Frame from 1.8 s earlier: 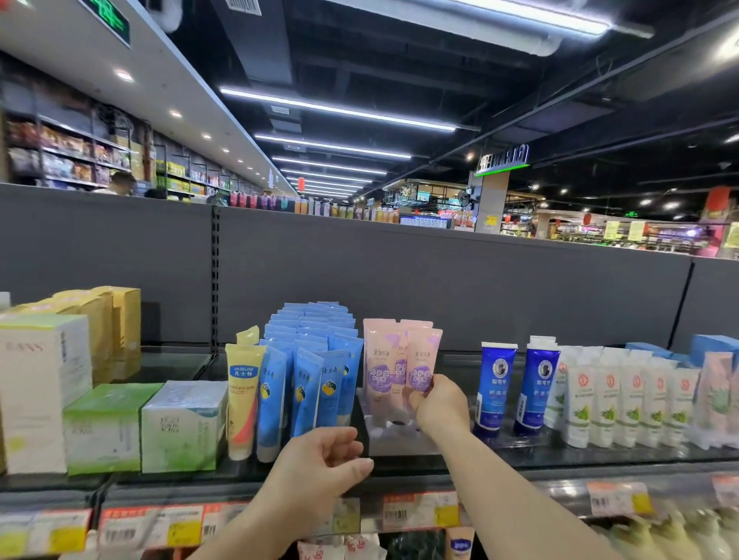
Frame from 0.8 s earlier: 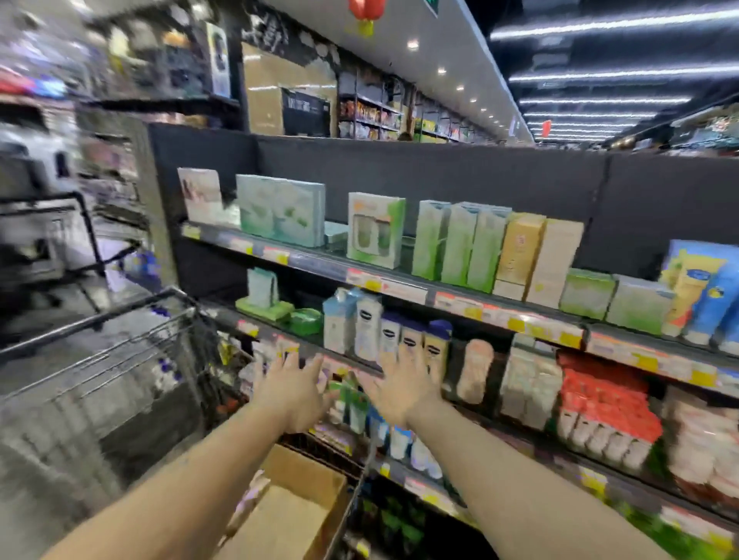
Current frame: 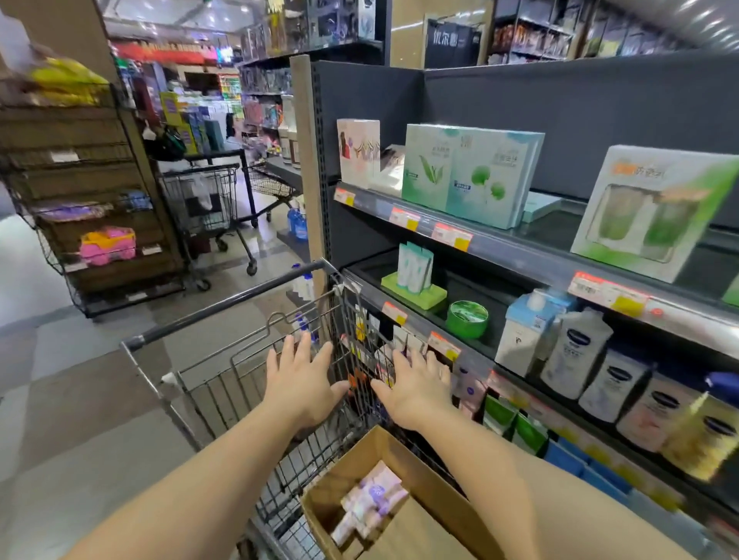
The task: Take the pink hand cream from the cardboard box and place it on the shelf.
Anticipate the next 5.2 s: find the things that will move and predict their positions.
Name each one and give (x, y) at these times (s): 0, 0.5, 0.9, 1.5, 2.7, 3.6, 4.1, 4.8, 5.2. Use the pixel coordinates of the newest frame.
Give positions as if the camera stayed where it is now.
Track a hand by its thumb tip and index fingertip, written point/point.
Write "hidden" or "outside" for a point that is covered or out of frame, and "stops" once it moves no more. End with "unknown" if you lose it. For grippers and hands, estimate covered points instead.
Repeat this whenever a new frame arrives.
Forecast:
pink hand cream tube: (379, 496) (379, 496) (379, 496) (379, 471) (368, 424) hidden hidden hidden hidden
left hand: (350, 374)/(328, 334) (361, 389)/(359, 359) (359, 432)/(362, 403) (363, 446)/(365, 435) (366, 437)/(368, 438) unknown
right hand: (374, 373)/(396, 344) (385, 395)/(410, 385) (380, 462)/(400, 467) (366, 485)/(377, 485) (375, 480)/(391, 480) unknown

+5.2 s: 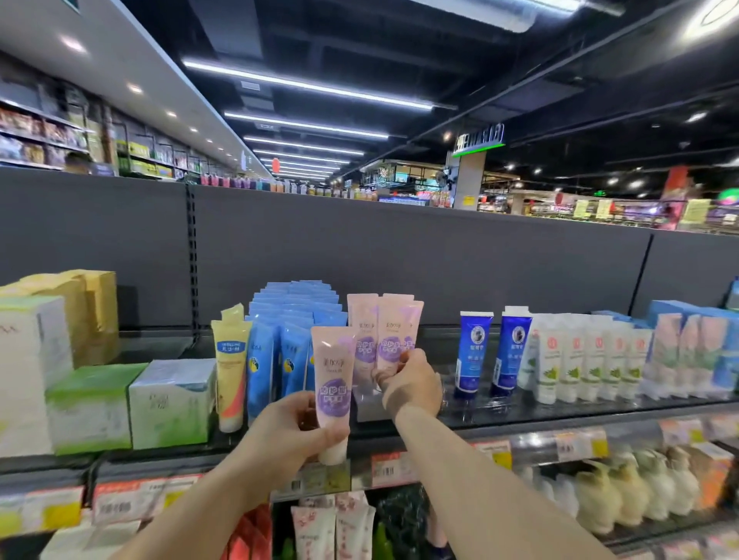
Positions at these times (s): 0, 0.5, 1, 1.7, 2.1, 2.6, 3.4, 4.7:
pink hand cream tube: (334, 389) (336, 390) (358, 356) (374, 350) (372, 349) stops
left hand: (349, 426)/(342, 408) (351, 426)/(345, 407) (378, 393)/(373, 380) (346, 406)/(343, 397) (349, 407)/(348, 400) (356, 407)/(352, 396) unknown
right hand: (374, 368)/(396, 361) (379, 377)/(392, 378) (359, 421)/(361, 388) (363, 378)/(385, 367) (364, 380)/(379, 386) (378, 379)/(383, 383) unknown

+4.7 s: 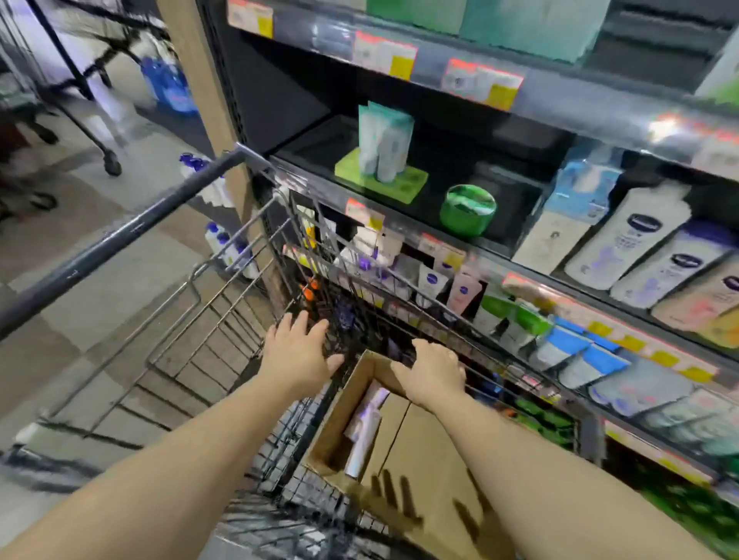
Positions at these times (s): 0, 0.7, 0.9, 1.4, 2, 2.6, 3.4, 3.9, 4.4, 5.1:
pink hand cream tube: (363, 442) (365, 427) (372, 415) (336, 374) (350, 373) outside hidden hidden hidden hidden
pink hand cream tube: (368, 410) (368, 410) (368, 410) (367, 409) (384, 407) outside hidden hidden hidden hidden
left hand: (344, 349)/(326, 312) (342, 409)/(335, 379) (351, 405)/(346, 384) (347, 395)/(342, 395) (359, 396)/(350, 393) outside/(738, 406) unknown
right hand: (393, 360)/(414, 343) (352, 446)/(368, 440) (359, 426)/(367, 419) (360, 419)/(370, 423) (367, 421)/(380, 418) outside unknown

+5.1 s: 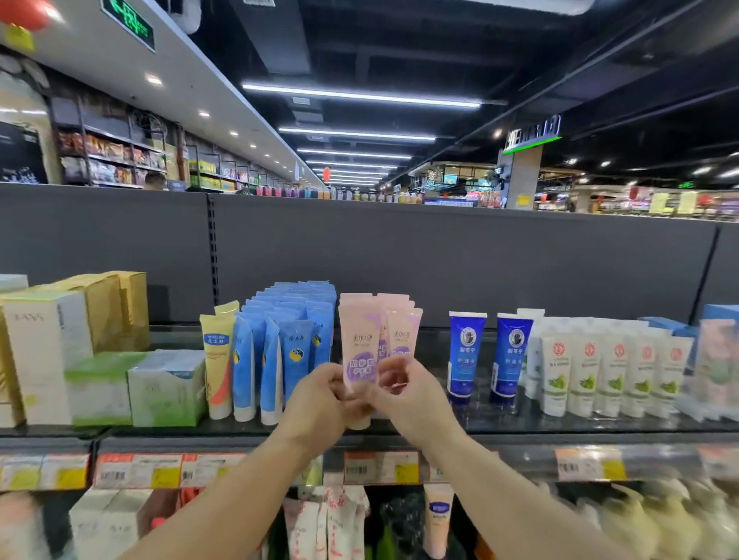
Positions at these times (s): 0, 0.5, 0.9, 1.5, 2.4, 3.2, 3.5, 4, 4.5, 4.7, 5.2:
pink hand cream tube: (360, 359) (396, 346) (382, 355) stops
left hand: (376, 397)/(365, 380) (364, 417)/(361, 389) (361, 422)/(357, 388) (364, 418)/(360, 387) (370, 419)/(359, 383) (476, 426)/(448, 399) (475, 426)/(452, 397) (475, 449)/(460, 401) (472, 449)/(453, 393) (472, 450)/(450, 394) (515, 428)/(467, 394)
right hand: (356, 380)/(374, 367) (371, 366)/(392, 352) (364, 371)/(393, 360) (369, 372)/(390, 370) (404, 406)/(407, 398) (522, 409)/(527, 391) (512, 415)/(514, 389) (511, 412)/(515, 392) (506, 415)/(511, 394) (504, 415)/(509, 392) (525, 417)/(524, 388)

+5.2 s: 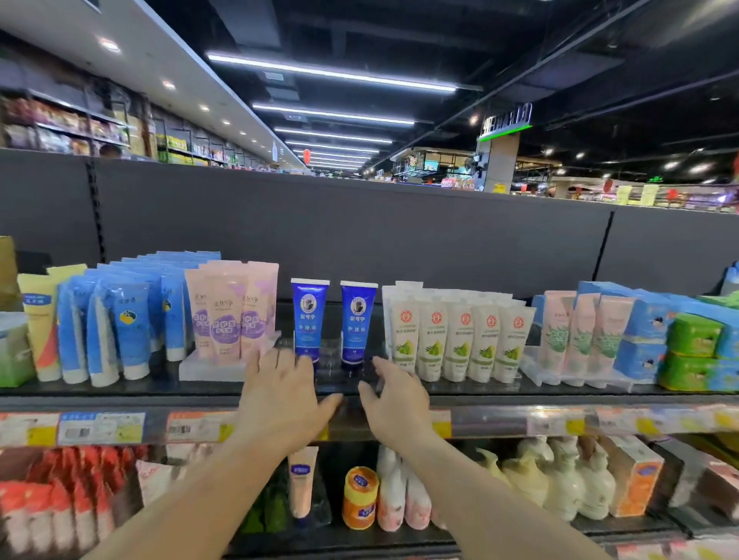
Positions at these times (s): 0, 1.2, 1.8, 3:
left hand: (344, 390)/(311, 359) (444, 397)/(412, 380) (441, 394)/(408, 382) (585, 395)/(541, 356)
right hand: (362, 381)/(373, 354) (519, 387)/(523, 371) (516, 388)/(520, 368) (618, 379)/(606, 365)

